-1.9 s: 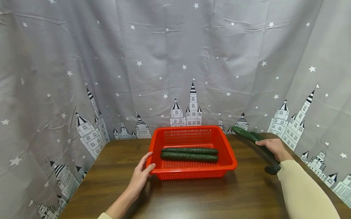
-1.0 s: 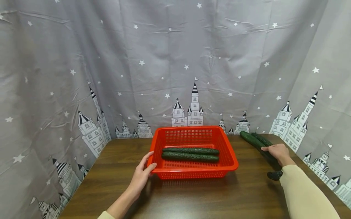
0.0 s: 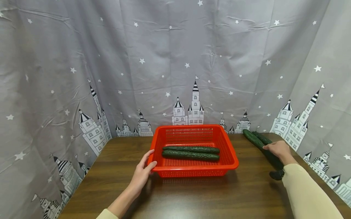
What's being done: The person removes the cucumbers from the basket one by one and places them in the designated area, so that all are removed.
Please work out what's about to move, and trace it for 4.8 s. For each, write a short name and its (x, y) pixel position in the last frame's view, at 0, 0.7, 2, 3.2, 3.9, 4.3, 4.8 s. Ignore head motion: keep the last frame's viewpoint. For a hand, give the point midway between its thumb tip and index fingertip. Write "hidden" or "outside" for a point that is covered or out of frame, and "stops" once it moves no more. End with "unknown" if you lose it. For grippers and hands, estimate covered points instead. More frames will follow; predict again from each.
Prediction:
right hand: (259, 147) (250, 139) (233, 128) (208, 124) (195, 127) (192, 133) (189, 140)

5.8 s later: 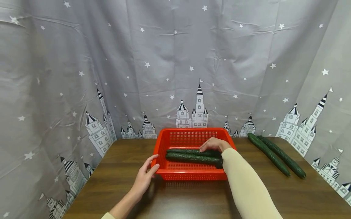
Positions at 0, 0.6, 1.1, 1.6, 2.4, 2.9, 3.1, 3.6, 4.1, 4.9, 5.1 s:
green cucumber: (195, 152) (195, 152) (195, 152) (195, 152) (195, 152) (195, 150) (196, 149) (197, 147) (199, 144) (201, 138) (202, 136)
right hand: (193, 149) (192, 150) (192, 151) (192, 151) (192, 151) (192, 149) (192, 148) (193, 146) (194, 143) (197, 136) (198, 135)

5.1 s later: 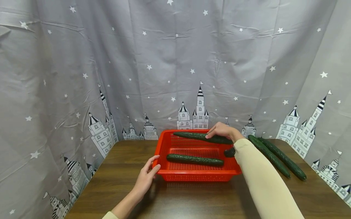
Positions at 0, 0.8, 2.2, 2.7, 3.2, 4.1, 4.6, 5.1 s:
green cucumber: (203, 137) (215, 131) (240, 131) (248, 135) (253, 138) (257, 146) (257, 150) (257, 152)
right hand: (199, 136) (210, 131) (234, 131) (242, 134) (246, 140) (253, 148) (254, 150) (253, 153)

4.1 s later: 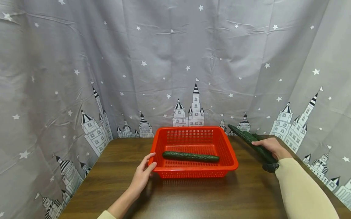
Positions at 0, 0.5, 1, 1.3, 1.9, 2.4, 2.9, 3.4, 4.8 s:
green cucumber: (252, 142) (252, 146) (252, 149) (253, 149) stops
right hand: (248, 144) (248, 146) (248, 149) (248, 152) unknown

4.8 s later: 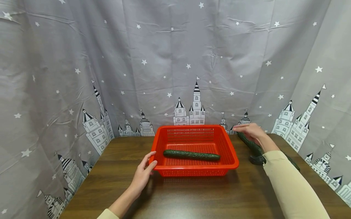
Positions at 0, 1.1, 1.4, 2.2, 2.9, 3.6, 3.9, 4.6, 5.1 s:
right hand: (226, 128) (201, 127) (196, 129) (188, 142) (188, 152) (189, 153) (189, 151) stops

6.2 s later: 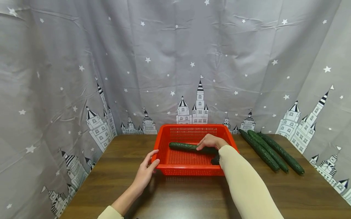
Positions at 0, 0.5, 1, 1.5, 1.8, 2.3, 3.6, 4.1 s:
green cucumber: (197, 148) (199, 147) (201, 141) (203, 135) (206, 132) (214, 127) (238, 129) (244, 131)
right hand: (190, 147) (191, 145) (193, 141) (195, 134) (197, 131) (205, 126) (228, 127) (235, 131)

